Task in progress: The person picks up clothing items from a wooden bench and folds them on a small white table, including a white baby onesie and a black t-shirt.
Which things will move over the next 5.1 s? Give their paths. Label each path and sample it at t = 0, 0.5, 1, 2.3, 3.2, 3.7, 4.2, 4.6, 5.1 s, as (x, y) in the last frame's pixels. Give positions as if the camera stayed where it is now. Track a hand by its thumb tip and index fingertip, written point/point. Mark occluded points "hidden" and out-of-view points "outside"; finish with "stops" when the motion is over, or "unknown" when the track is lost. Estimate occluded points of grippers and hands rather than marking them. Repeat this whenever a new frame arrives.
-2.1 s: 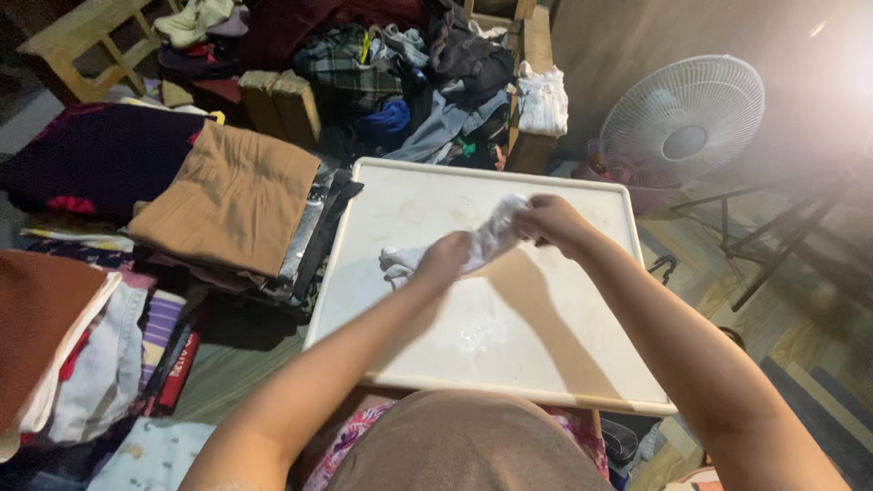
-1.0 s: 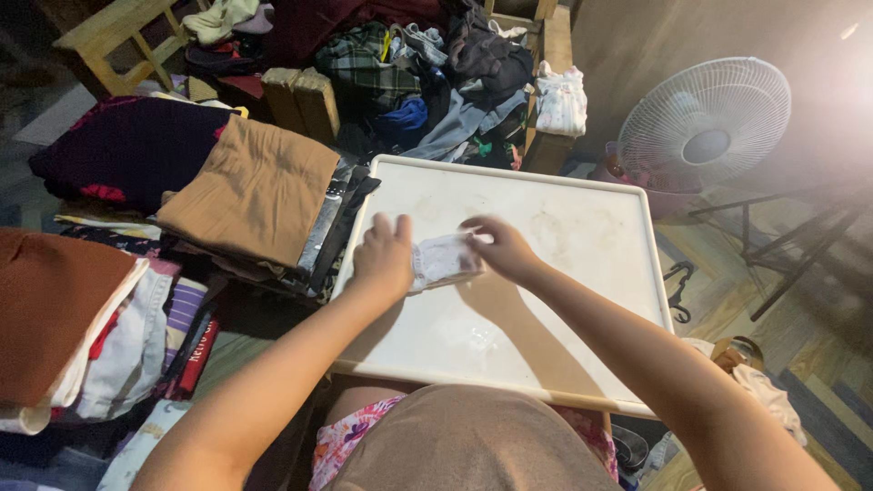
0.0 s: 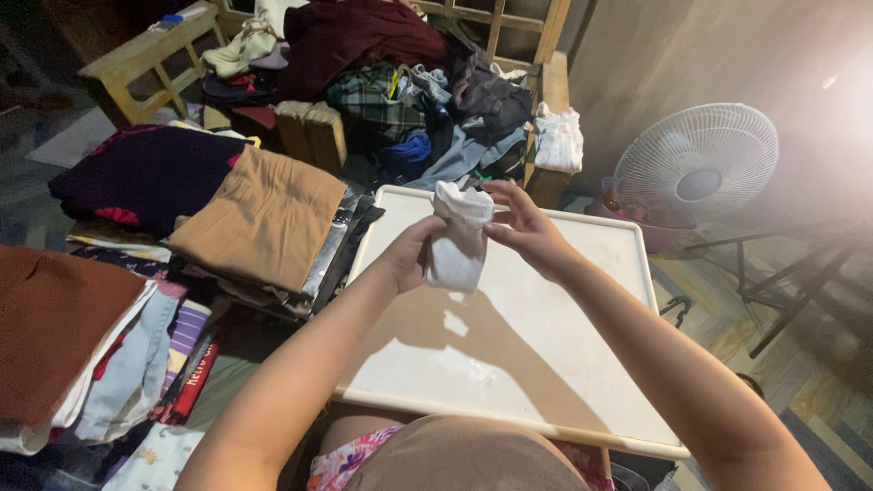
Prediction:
white baby onesie: (458, 237) (466, 249) (476, 259) (456, 264) (452, 255) (455, 249) (460, 263) (464, 255) (500, 187)
left hand: (440, 220)/(463, 218) (459, 220)/(471, 213) (456, 227)/(482, 245) (441, 266)/(432, 274) (454, 260)/(450, 247) (474, 288)/(459, 249) (472, 271)/(459, 240) (459, 240)/(450, 244) (483, 180)/(489, 182)
right hand: (489, 224)/(490, 184) (495, 252)/(481, 220) (502, 242)/(497, 232) (479, 252)/(467, 248) (472, 241)/(474, 242) (483, 221)/(482, 223) (476, 228)/(488, 244) (529, 236)/(538, 224) (527, 231)/(529, 234)

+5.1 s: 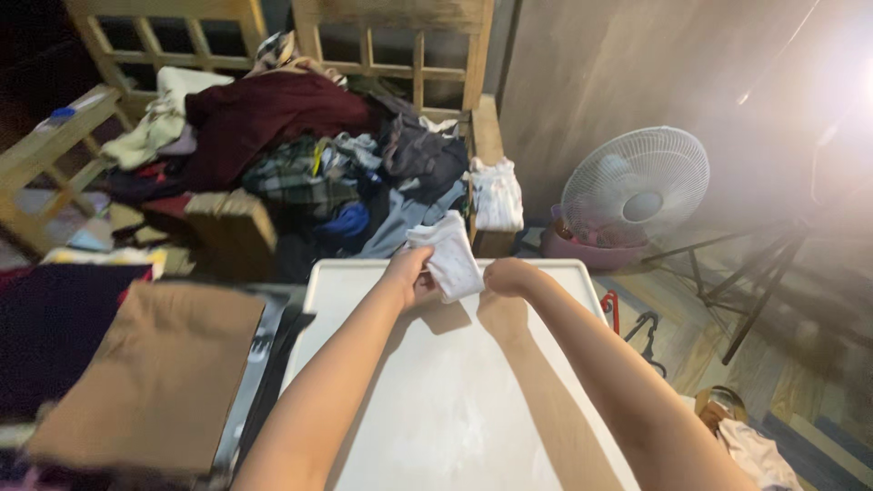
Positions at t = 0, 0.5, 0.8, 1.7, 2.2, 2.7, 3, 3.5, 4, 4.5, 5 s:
white baby onesie: (449, 256) (501, 195) (496, 202) (496, 189) (505, 186) stops
black t-shirt: (423, 153) (423, 153) (423, 153) (423, 153) (423, 153) (415, 138) (392, 27) (434, 170) (452, 371) stops
left hand: (430, 245)/(438, 244) (488, 179)/(481, 182) (480, 189)/(468, 188) (524, 195)/(511, 174) (388, 257)/(369, 230) (390, 256)/(368, 230) (410, 217)/(367, 178) (380, 238)/(384, 239) (362, 357)/(345, 338) (358, 384)/(305, 342) (353, 388)/(306, 350)
right hand: (489, 285)/(491, 286) (492, 278)/(490, 276) (491, 274)/(487, 259) (478, 255)/(459, 225) (429, 195)/(425, 191) (411, 118)/(416, 118) outside outside (599, 296)/(614, 286) (587, 357)/(604, 365) (588, 371)/(618, 359)

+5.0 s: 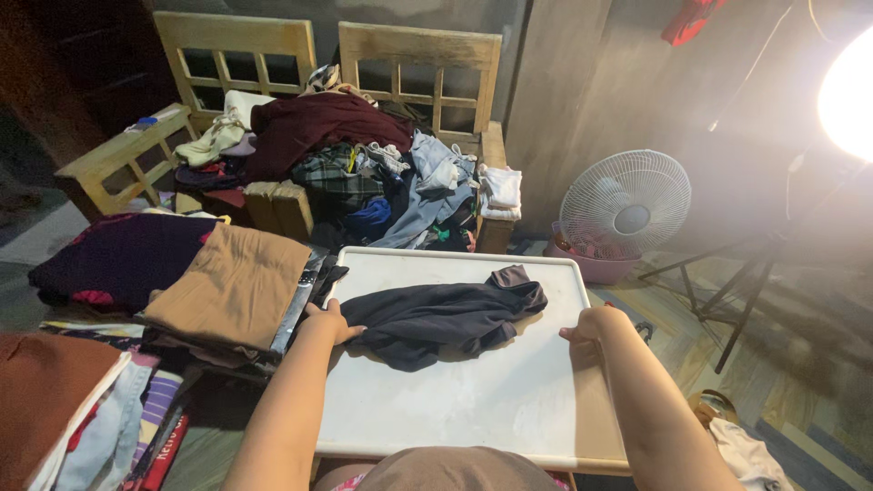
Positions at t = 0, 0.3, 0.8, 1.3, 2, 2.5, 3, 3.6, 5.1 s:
black t-shirt: (436, 318) (436, 318) (436, 318) (452, 296) (426, 267) (457, 279) (479, 283) (454, 255) (435, 285)
left hand: (363, 330)/(328, 299) (365, 331)/(329, 300) (364, 324)/(332, 294) (469, 264)/(447, 248) (422, 169)/(410, 158) (491, 231)/(464, 197) (468, 194)/(468, 195) (427, 163)/(423, 154) (461, 160)/(489, 180)
right hand: (559, 336)/(587, 332) (562, 333)/(594, 332) (565, 320)/(582, 289) (504, 210)/(500, 204) (483, 293)/(471, 277) (489, 189)/(483, 176) (486, 191)/(488, 174) (486, 182)/(473, 178) (527, 166)/(501, 171)

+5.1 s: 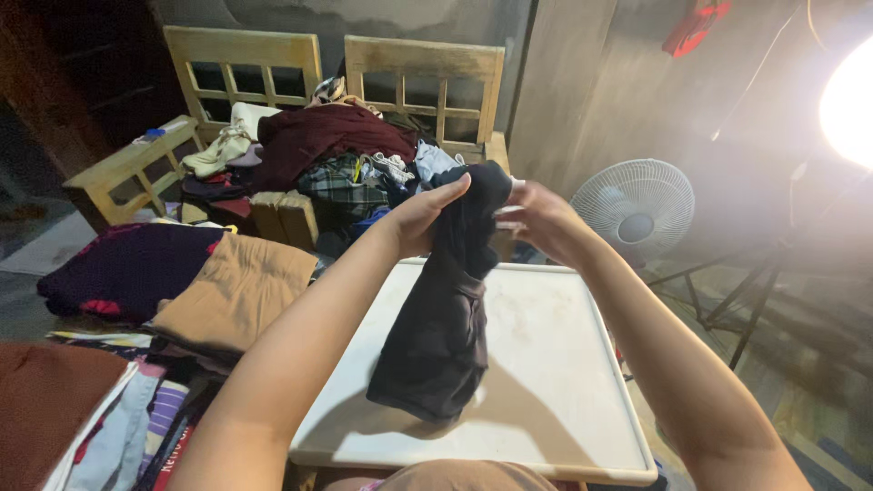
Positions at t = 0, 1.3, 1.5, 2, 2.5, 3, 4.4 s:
black t-shirt: (443, 300) (445, 224) (471, 266) (488, 365) (456, 282) (468, 240) (490, 306)
left hand: (469, 174)/(497, 194) (518, 235)/(506, 231) (515, 275)/(514, 270) (536, 332)/(538, 326) (382, 228)/(378, 235) (340, 162)/(363, 169) (385, 327)/(359, 326)
right hand: (535, 180)/(509, 185) (465, 237)/(452, 224) (472, 249)/(459, 239) (466, 330)/(456, 327) (525, 247)/(518, 239) (627, 144)/(614, 141) (609, 230)/(619, 238)

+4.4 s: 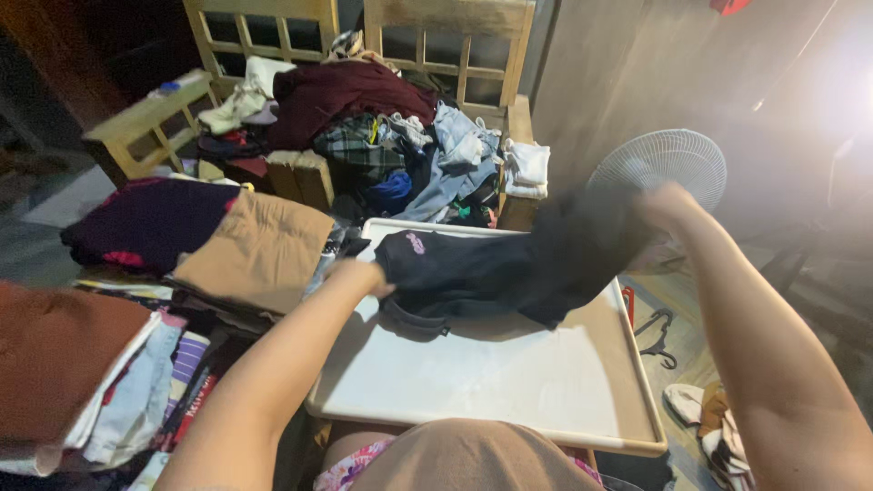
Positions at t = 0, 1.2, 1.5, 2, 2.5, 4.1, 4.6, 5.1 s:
black t-shirt: (505, 273) (468, 251) (460, 251) (481, 231) (471, 256) (467, 297) (492, 209) (535, 180)
left hand: (398, 289)/(372, 287) (452, 86)/(506, 133) (461, 124)/(483, 152) (445, 139)/(458, 132) (525, 172)/(497, 112) (401, 267)/(399, 245) (394, 155)/(391, 136) (318, 98)/(316, 80)
right hand: (635, 199)/(645, 208) (483, 185)/(475, 185) (499, 163)/(469, 166) (594, 118)/(604, 95) (513, 109)/(510, 95) (535, 249)/(523, 245) (652, 115)/(644, 96) outside

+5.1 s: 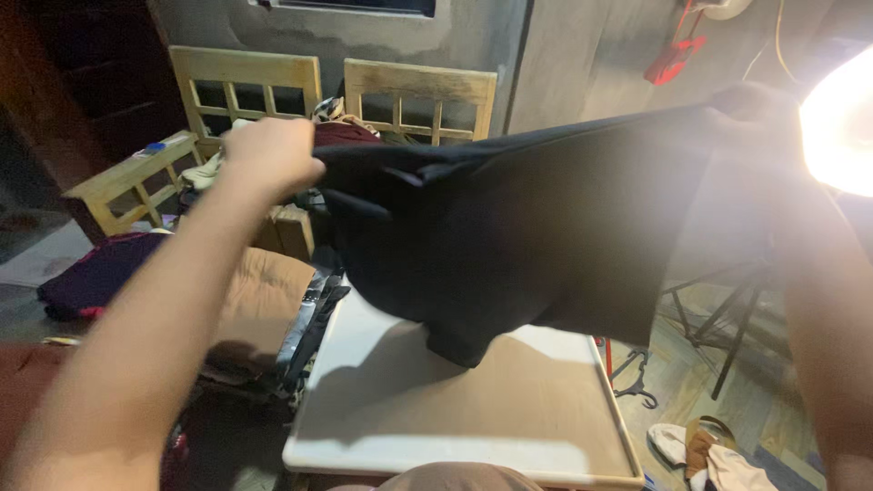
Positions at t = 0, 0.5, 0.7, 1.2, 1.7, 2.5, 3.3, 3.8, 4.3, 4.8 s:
black t-shirt: (498, 232) (471, 249) (465, 305) (453, 341) (449, 344) (444, 328) (461, 335) (463, 363) (464, 365) (459, 338)
left hand: (308, 168)/(307, 153) (301, 46)/(303, 42) (366, 186)/(356, 152) (340, 347)/(335, 350) (329, 299)/(329, 298) (357, 406)/(377, 383) (353, 436)/(377, 392) (367, 379)/(343, 377) (378, 297)/(358, 288) (390, 288)/(385, 269)

